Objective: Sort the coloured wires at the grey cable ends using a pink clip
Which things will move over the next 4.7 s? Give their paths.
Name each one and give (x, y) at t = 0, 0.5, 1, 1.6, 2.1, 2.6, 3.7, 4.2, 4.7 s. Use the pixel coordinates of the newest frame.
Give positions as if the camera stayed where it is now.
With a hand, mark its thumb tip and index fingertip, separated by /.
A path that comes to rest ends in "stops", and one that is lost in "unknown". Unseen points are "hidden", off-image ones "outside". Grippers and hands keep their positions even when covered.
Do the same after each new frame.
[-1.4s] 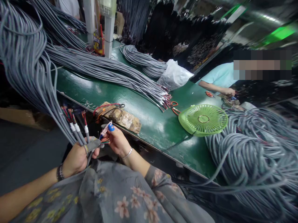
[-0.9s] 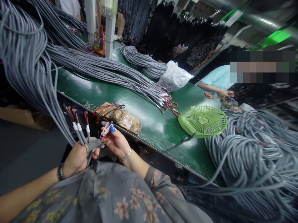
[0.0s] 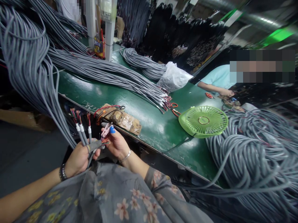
bunch of grey cables with coloured wire ends: (84, 141) (83, 142) (80, 142) (79, 144) (82, 149) (78, 148) (83, 139) (84, 140) (84, 151)
left hand: (106, 141)/(100, 149) (105, 142)/(99, 151) (103, 142)/(97, 147) (102, 145)/(96, 151) (99, 150)/(95, 156) (100, 146)/(95, 154) (106, 141)/(100, 146) (107, 142)/(100, 148) (104, 152)/(98, 160)
right hand: (107, 124)/(104, 128) (108, 122)/(103, 129) (107, 121)/(103, 128) (107, 126)/(101, 136) (94, 145)/(100, 143) unknown

